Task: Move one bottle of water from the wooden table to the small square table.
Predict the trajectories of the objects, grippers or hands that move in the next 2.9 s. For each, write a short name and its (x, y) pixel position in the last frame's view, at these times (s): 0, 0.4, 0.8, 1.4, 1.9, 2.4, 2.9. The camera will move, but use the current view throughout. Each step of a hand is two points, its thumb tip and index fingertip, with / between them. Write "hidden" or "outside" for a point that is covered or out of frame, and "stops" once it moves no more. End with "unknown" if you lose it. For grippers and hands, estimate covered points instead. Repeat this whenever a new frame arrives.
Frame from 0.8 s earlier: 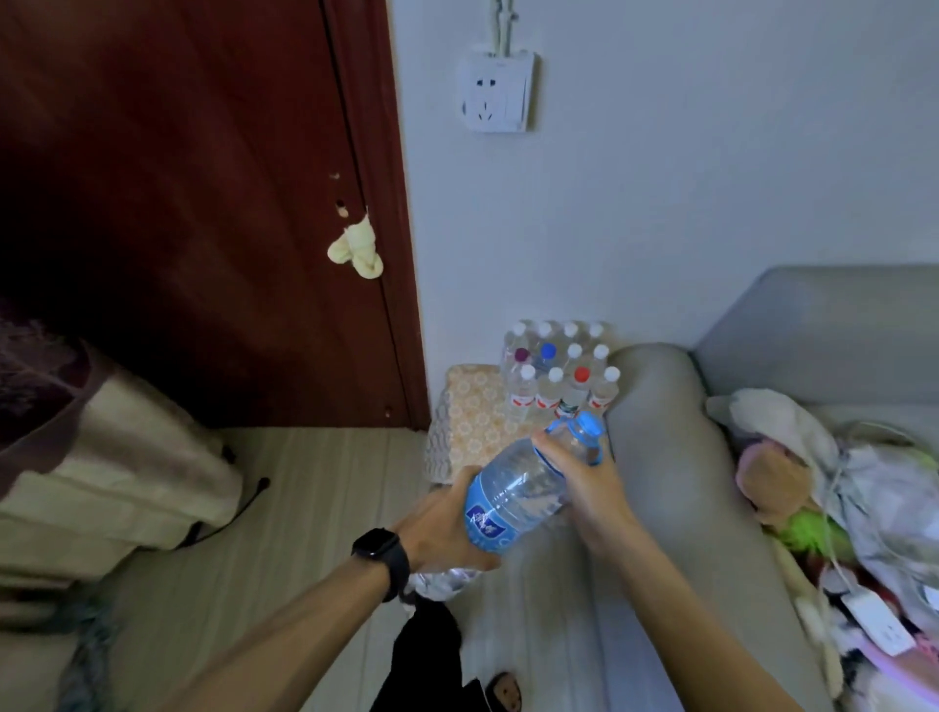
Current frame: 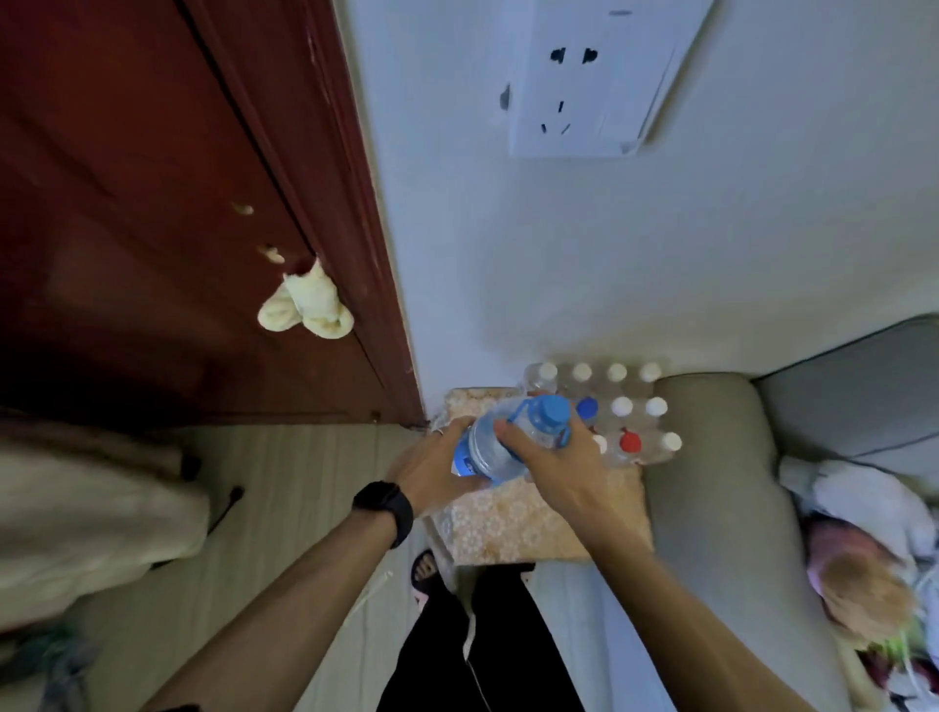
large clear water bottle with blue cap and label: (509, 437) (493, 392) (490, 394) (504, 389) (510, 381) (517, 374) (520, 379)
left hand: (502, 479)/(485, 421) (476, 415)/(474, 380) (470, 413)/(472, 380) (515, 400)/(497, 366) (512, 390)/(508, 363) (520, 388)/(510, 346) (506, 431)/(504, 385)
right hand: (504, 424)/(518, 415) (479, 385)/(503, 359) (477, 404)/(497, 367) (531, 430)/(560, 391) (538, 434)/(563, 394) (536, 433)/(562, 394) (566, 440)/(572, 416)

